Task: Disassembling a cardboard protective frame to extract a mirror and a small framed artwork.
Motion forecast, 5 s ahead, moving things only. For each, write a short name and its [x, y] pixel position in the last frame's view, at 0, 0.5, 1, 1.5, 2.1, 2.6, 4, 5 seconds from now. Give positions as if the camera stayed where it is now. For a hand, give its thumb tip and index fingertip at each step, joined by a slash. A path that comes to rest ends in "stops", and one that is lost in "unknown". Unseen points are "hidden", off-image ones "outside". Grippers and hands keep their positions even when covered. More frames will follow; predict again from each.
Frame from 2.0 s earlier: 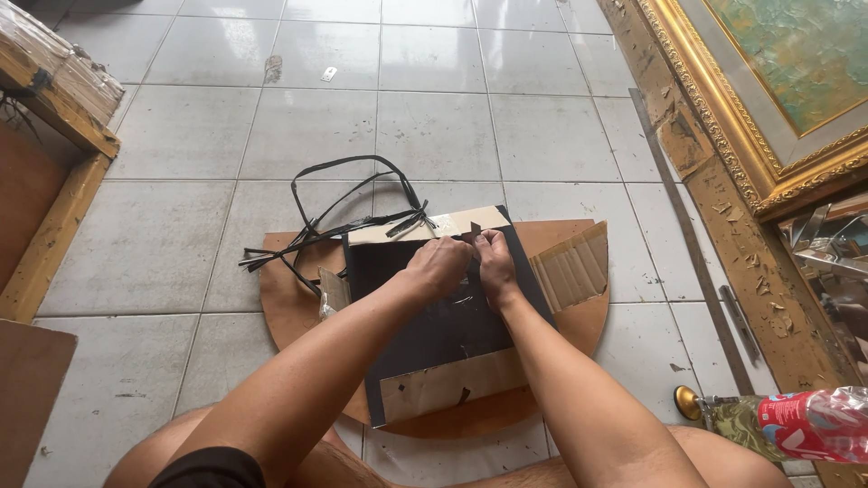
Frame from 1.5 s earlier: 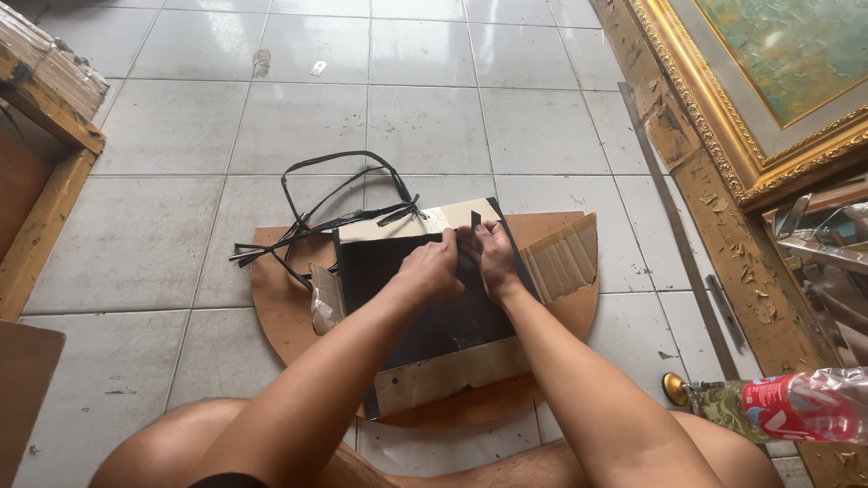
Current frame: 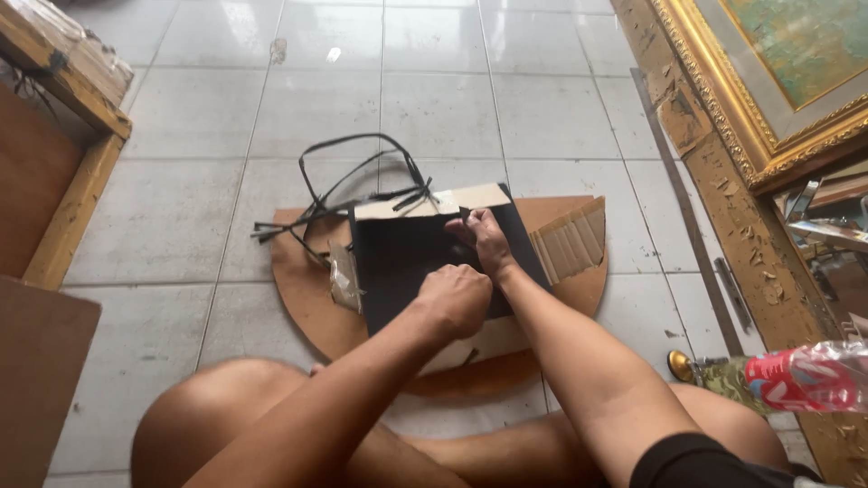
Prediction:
strip of clear tape: [461, 267] [475, 290] [481, 294] [478, 298] [475, 303] [479, 306] [510, 275] [484, 283]
small dark cutter blade: [464, 214] [465, 214] [468, 253] [474, 245] hidden hidden [603, 320] [603, 320]
left hand: [470, 307]/[470, 311] [480, 311]/[469, 283] [485, 300]/[479, 295] [484, 298]/[472, 282] [479, 295]/[483, 280] [487, 299]/[487, 283] [500, 244]/[490, 248] [482, 243]/[470, 250]
right hand: [468, 216]/[468, 216] [470, 216]/[470, 216] [469, 250]/[466, 254] [482, 239]/[480, 240] [493, 342]/[494, 344] [483, 343]/[496, 350] [541, 281]/[536, 280] [505, 318]/[500, 311]

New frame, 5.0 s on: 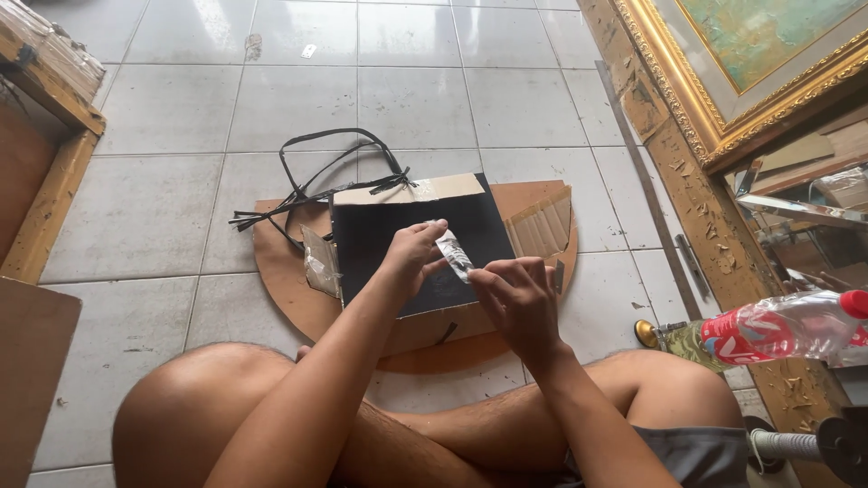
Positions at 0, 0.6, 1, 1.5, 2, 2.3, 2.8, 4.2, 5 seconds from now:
strip of clear tape: [454, 253] [497, 256] [487, 265] hidden hidden hidden hidden hidden hidden
left hand: [451, 217]/[441, 227] [486, 267]/[501, 262] [488, 278]/[488, 273] [455, 230]/[466, 268] [454, 225]/[486, 244] [425, 196]/[456, 220] [472, 244]/[483, 260] [464, 249]/[474, 260] [361, 216]/[374, 232]
right hand: [474, 282]/[468, 276] [502, 258]/[503, 253] [500, 250]/[488, 240] [460, 290]/[451, 263] [478, 273]/[468, 232] [499, 252]/[490, 248] [528, 249]/[506, 275] [545, 235]/[559, 232] [512, 243]/[513, 233]

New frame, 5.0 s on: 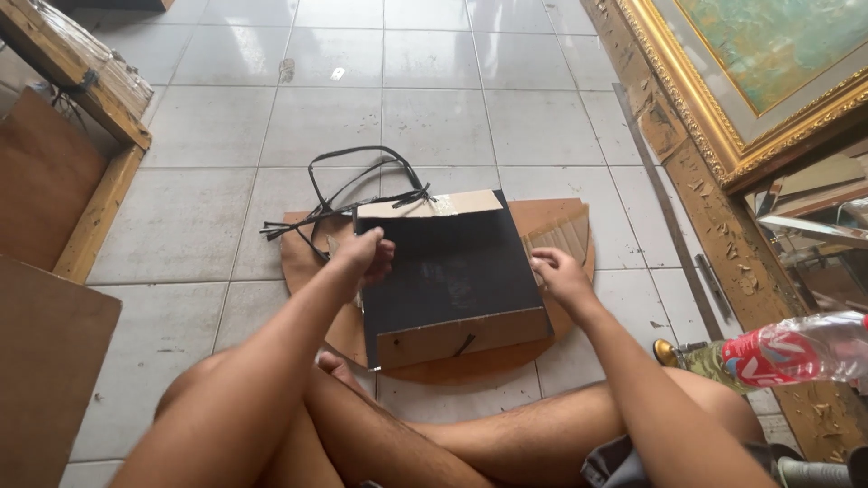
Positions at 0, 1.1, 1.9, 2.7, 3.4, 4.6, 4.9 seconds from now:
black-backed square mirror tile: [448, 271] [452, 268] [450, 270] [450, 272] [446, 271] [450, 255] [445, 244]
cardboard wrap with stack of mirror tiles: [448, 278] [448, 278] [448, 278] [448, 278] [448, 278] [450, 256] [443, 247]
left hand: [384, 233]/[395, 250] [380, 261]/[363, 268] [379, 262]/[362, 268] [363, 263]/[353, 271] [366, 264]/[344, 269] [393, 216]/[382, 202] [387, 212]/[376, 183]
right hand: [530, 263]/[531, 254] [543, 269]/[547, 266] [547, 269]/[546, 267] [544, 269]/[544, 269] [543, 269]/[542, 269] [541, 272]/[536, 275] [541, 273]/[534, 273]

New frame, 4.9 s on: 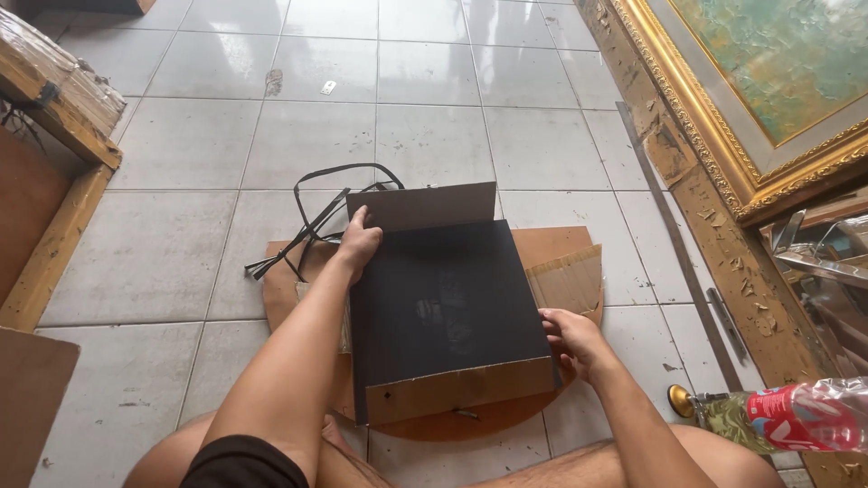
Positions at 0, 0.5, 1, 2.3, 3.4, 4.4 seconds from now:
black-backed square mirror tile: [448, 305] [445, 299] [444, 296] [446, 271] [444, 128] outside
cardboard wrap with stack of mirror tiles: [445, 306] [442, 301] [467, 390] stops
left hand: [379, 238]/[368, 205] [379, 230]/[365, 207] [351, 240]/[342, 246] [338, 189]/[332, 180] [437, 201]/[446, 216] [765, 260]/[745, 235]
right hand: [545, 311]/[537, 308] [543, 306]/[538, 304] [536, 308]/[533, 300] [546, 295]/[545, 280] [455, 294]/[463, 228] outside

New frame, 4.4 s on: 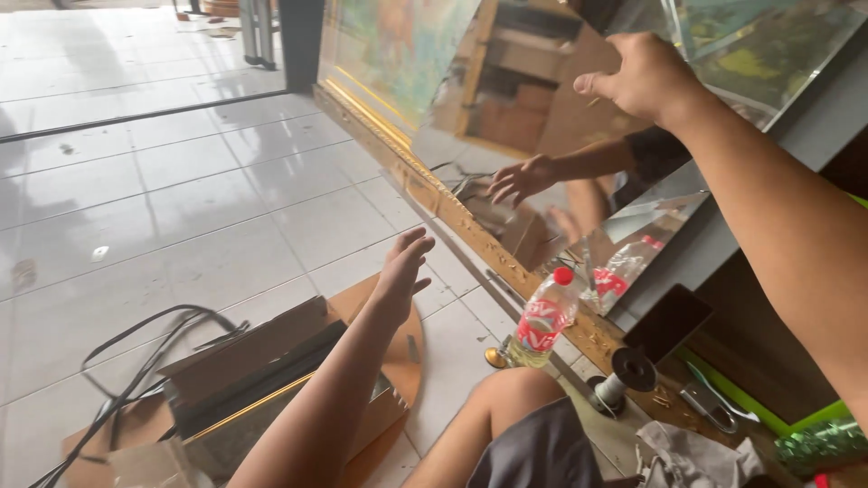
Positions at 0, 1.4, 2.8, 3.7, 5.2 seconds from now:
black-backed square mirror tile: [542, 136] [584, 207] [505, 239] stops
square mirror tile: [264, 413] [264, 413] [264, 413] [293, 391] [292, 393]
left hand: [429, 242]/[428, 231] [507, 217]/[502, 220] [214, 419]/[190, 435] [195, 424]/[182, 448] [193, 433]/[196, 441]
right hand: [576, 85]/[588, 70] [617, 169]/[626, 140] [353, 349]/[358, 337] [361, 325]/[361, 324] [355, 325]/[356, 335]

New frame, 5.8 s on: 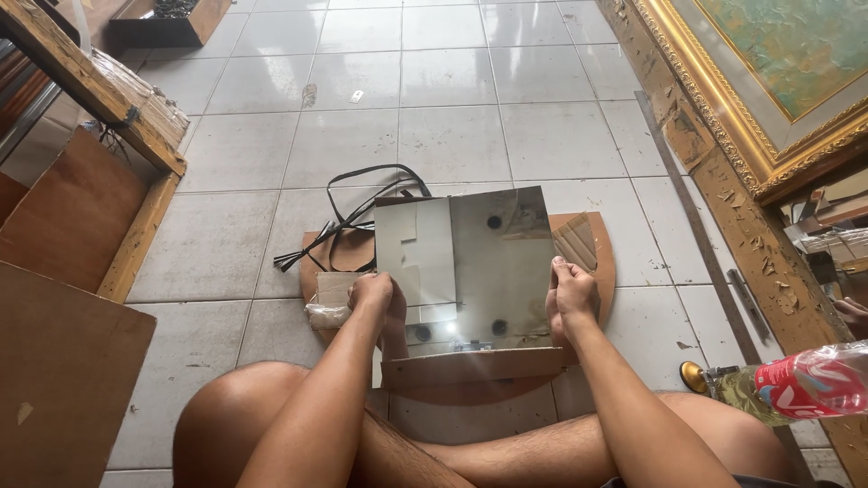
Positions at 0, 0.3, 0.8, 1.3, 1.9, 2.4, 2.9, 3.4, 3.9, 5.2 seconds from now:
square mirror tile: [465, 275] [465, 259] [523, 221] outside outside outside outside outside stops
cardboard wrap with stack of mirror tiles: [469, 363] [469, 363] [469, 363] [469, 363] [469, 363] [469, 363] [469, 363] [469, 363] [464, 299] [491, 263]
left hand: [384, 278]/[383, 279] [377, 253]/[384, 262] [391, 210]/[397, 204] [617, 154]/[619, 169] [823, 185]/[816, 185] outside outside/[867, 222] [574, 244]/[567, 231] [411, 293]/[389, 293] [386, 249]/[373, 249]
right hand: [560, 260]/[550, 270] [568, 251]/[558, 261] [624, 217]/[634, 226] outside outside outside outside [765, 187]/[766, 166] [535, 299]/[555, 285] [594, 263]/[592, 259]

